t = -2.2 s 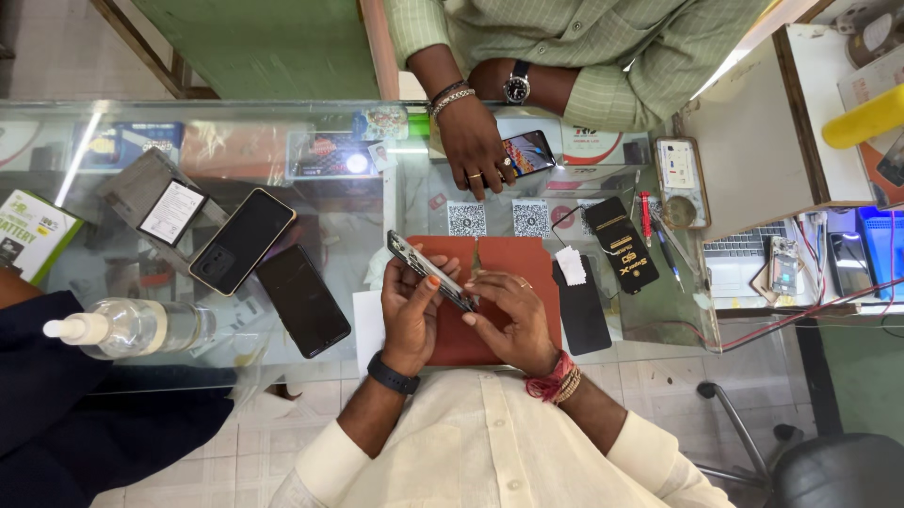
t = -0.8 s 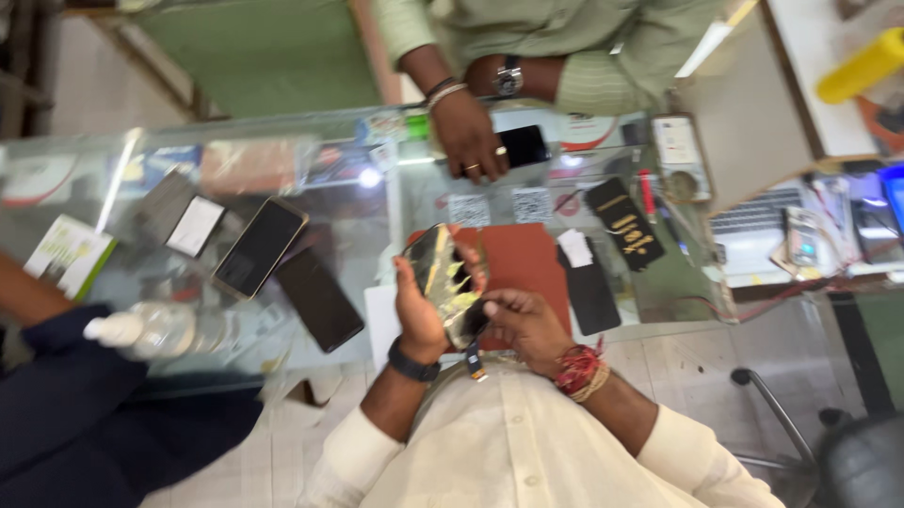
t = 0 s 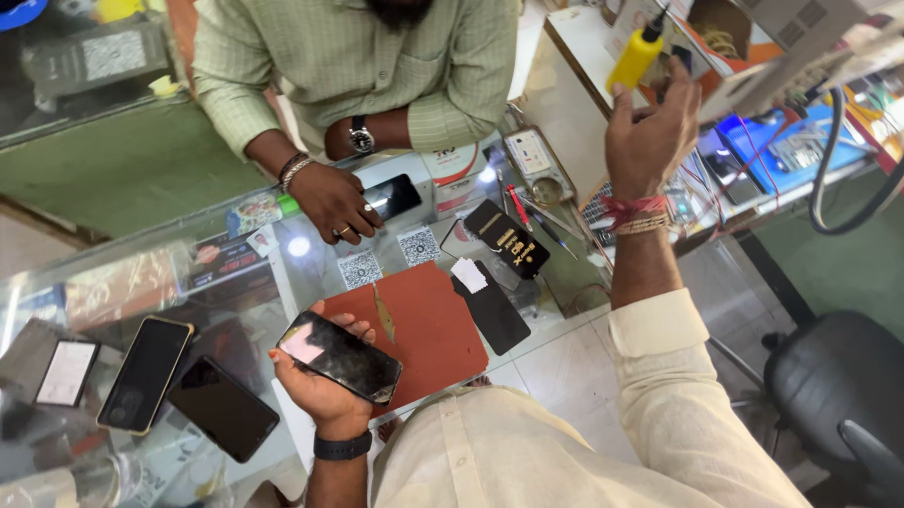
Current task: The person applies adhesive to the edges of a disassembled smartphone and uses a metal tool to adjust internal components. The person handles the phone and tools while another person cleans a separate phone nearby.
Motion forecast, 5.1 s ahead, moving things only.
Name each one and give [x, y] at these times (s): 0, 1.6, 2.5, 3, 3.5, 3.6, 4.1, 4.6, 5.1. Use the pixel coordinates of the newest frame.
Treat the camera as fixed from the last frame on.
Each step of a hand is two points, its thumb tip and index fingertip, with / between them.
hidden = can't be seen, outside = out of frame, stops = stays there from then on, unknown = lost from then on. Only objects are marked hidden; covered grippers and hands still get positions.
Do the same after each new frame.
disassembled black smartphone: [339, 357] [357, 393] [332, 381] [346, 356] [353, 299] [360, 319] [346, 320] stops
yellow glue bottle with needle nozzle: [636, 59] [599, 122] [547, 253] [464, 269] [442, 271] [438, 284] [399, 345] [387, 345] [399, 325]
left hand: [268, 352]/[320, 304] [280, 386]/[321, 340] [317, 270]/[359, 247] [260, 345]/[313, 294] [281, 308]/[311, 270] [287, 316]/[322, 273] [278, 327]/[309, 275] [285, 326]/[325, 271] [282, 324]/[316, 269]
right hand: [615, 85]/[672, 54] [614, 119]/[630, 111] [545, 260]/[566, 249] [468, 272]/[477, 247] [452, 275]/[451, 243] [449, 288]/[443, 257] [408, 351]/[395, 316] [398, 352]/[383, 317] [406, 334]/[391, 295]

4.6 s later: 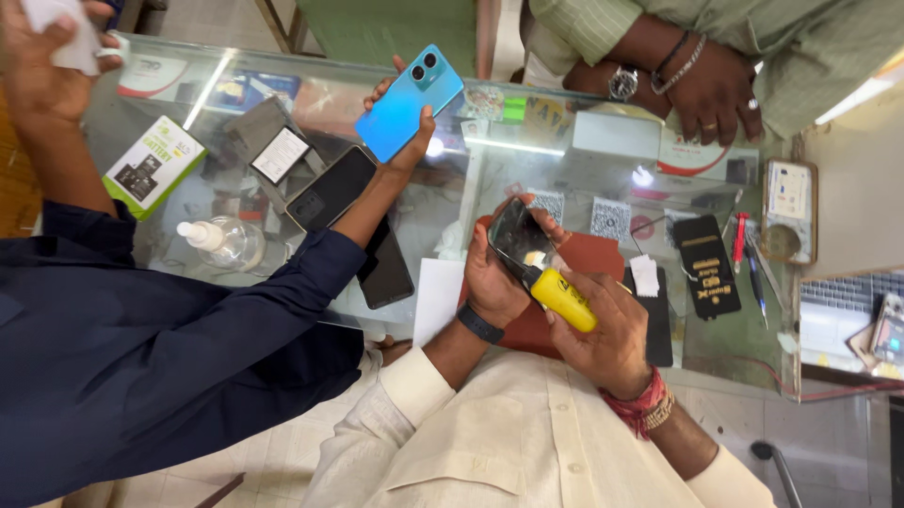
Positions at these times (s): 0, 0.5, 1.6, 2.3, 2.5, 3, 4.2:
yellow glue bottle with needle nozzle: [562, 299] [580, 288] [559, 301] [561, 301] [560, 301] [565, 300] [571, 311]
left hand: [472, 225]/[529, 198] [470, 222]/[522, 192] [468, 233]/[511, 204] [473, 234]/[512, 208] stops
right hand: [554, 308]/[566, 271] [566, 297]/[580, 256] [543, 308]/[555, 269] [547, 308]/[557, 268] [546, 307]/[556, 268] [557, 308]/[558, 269] [560, 318]/[563, 280]

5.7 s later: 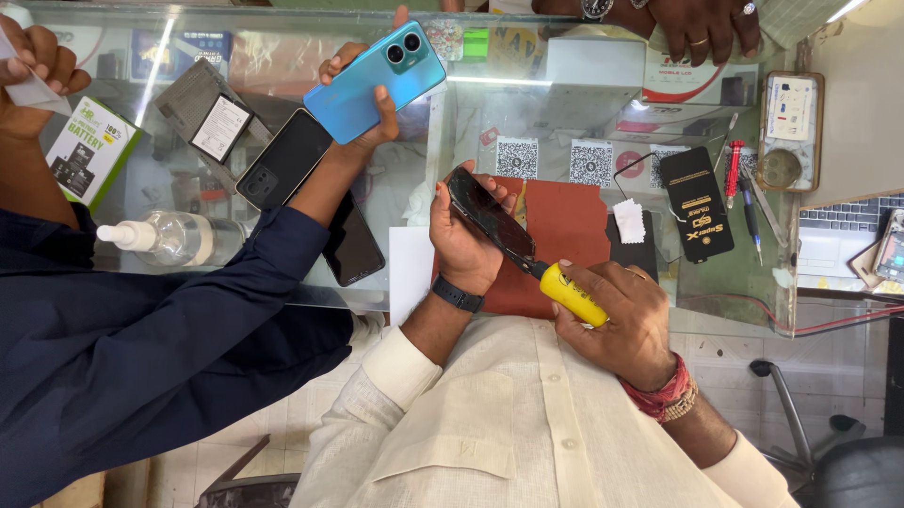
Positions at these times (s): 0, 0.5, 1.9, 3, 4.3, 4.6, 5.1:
disassembled black smartphone: [490, 217] [488, 217] [492, 221] [506, 220] [516, 229] [519, 234] [521, 236]
yellow glue bottle with needle nozzle: [572, 295] [577, 302] [597, 298] [545, 258] [550, 254] [560, 246] [564, 241]
left hand: [436, 184]/[470, 164] [431, 182]/[467, 165] [432, 185]/[481, 159] [456, 191]/[511, 165] [461, 197]/[525, 169] stops
right hand: [561, 303]/[564, 261] [566, 310]/[569, 270] [580, 303]/[594, 263] [531, 267]/[539, 222] [536, 261]/[548, 218] [543, 254]/[558, 213] [550, 248]/[565, 206]

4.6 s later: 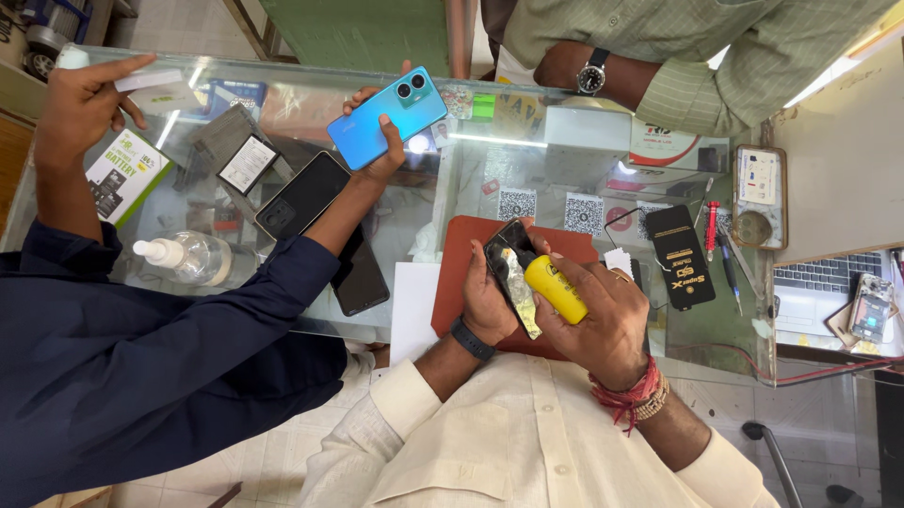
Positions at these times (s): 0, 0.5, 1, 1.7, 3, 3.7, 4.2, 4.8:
disassembled black smartphone: [518, 277] [520, 279] [522, 279] [518, 280] [510, 280] [508, 279] [507, 277] [496, 268]
yellow glue bottle with needle nozzle: [555, 288] [559, 284] [567, 278] [572, 279] [568, 285] [569, 293] [569, 300] [572, 306]
left hand: [469, 242]/[528, 222] [470, 242]/[531, 223] [470, 241]/[530, 224] [461, 235]/[532, 216] [454, 238]/[518, 223] [447, 236]/[513, 223] [444, 236]/[508, 221] [434, 231]/[496, 215]
right hand: [540, 295]/[554, 258] [547, 290]/[561, 253] [553, 285]/[567, 249] [558, 283]/[575, 247] [553, 291]/[567, 255] [554, 301]/[569, 265] [559, 308]/[568, 270] [562, 312]/[571, 278]

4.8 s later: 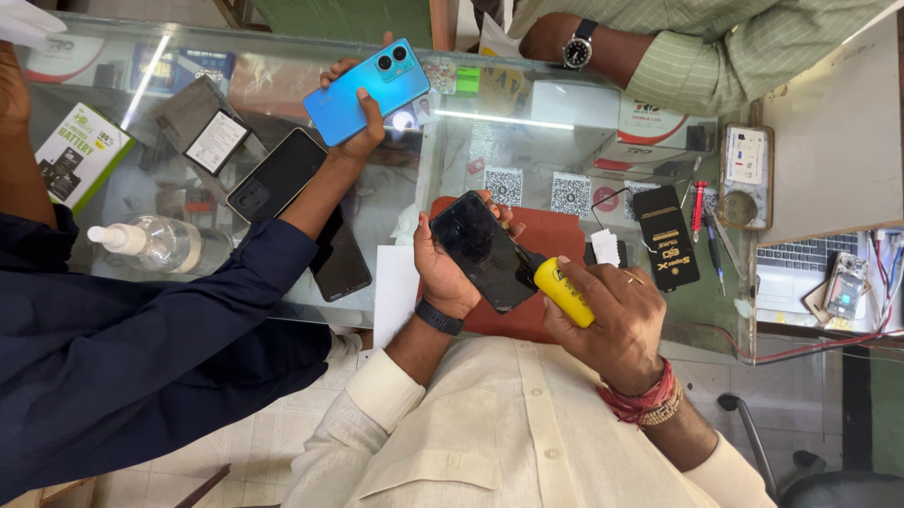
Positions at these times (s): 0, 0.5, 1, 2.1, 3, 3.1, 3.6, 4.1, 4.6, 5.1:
disassembled black smartphone: [484, 251] [479, 250] [471, 247] [459, 262] [425, 222] [429, 215] [449, 211] [460, 220] [465, 222] [466, 227]
yellow glue bottle with needle nozzle: [564, 291] [561, 294] [561, 295] [589, 307] [555, 291] [556, 289] [558, 303] [558, 317] stops
left hand: [420, 213]/[485, 196] [411, 213]/[476, 193] [401, 214]/[466, 192] [378, 250]/[434, 209] [345, 203]/[395, 161] [349, 194]/[400, 154] [369, 187]/[419, 151] [377, 193]/[442, 171] [386, 197]/[450, 178] [388, 200]/[452, 185]
right hand: [553, 296]/[563, 262] [554, 299]/[560, 266] [552, 300]/[557, 267] [579, 313]/[580, 279] [546, 293]/[551, 257] [547, 291]/[554, 255] [549, 307]/[556, 269] [545, 320]/[554, 283] [542, 320]/[549, 281] [542, 320]/[546, 282]

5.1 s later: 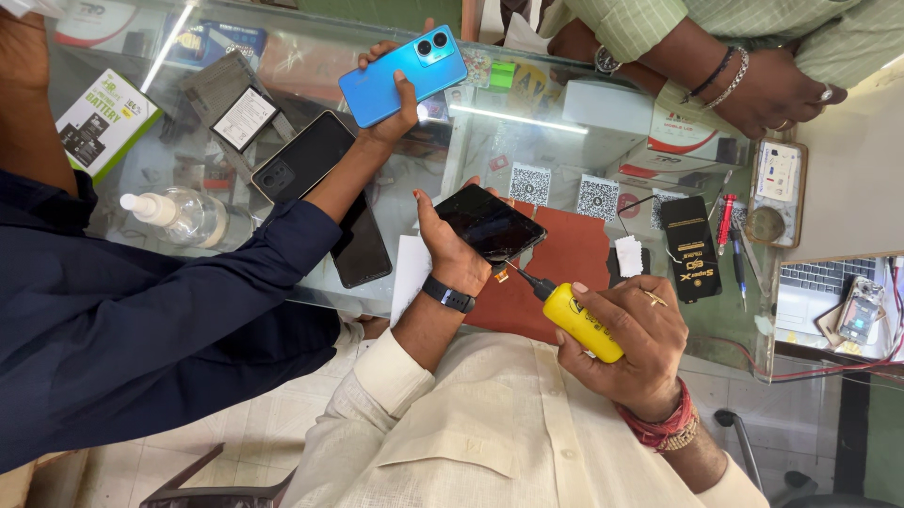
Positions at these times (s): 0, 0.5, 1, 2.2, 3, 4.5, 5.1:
yellow glue bottle with needle nozzle: [582, 322] [584, 319] [590, 318] [588, 319] [601, 308] [602, 309] [576, 320]
right hand: [568, 324]/[577, 287] [574, 320]/[583, 285] [577, 319]/[587, 283] [577, 317]/[587, 284] [586, 308]/[601, 273] [589, 307]/[605, 275] [563, 319]/[574, 285]

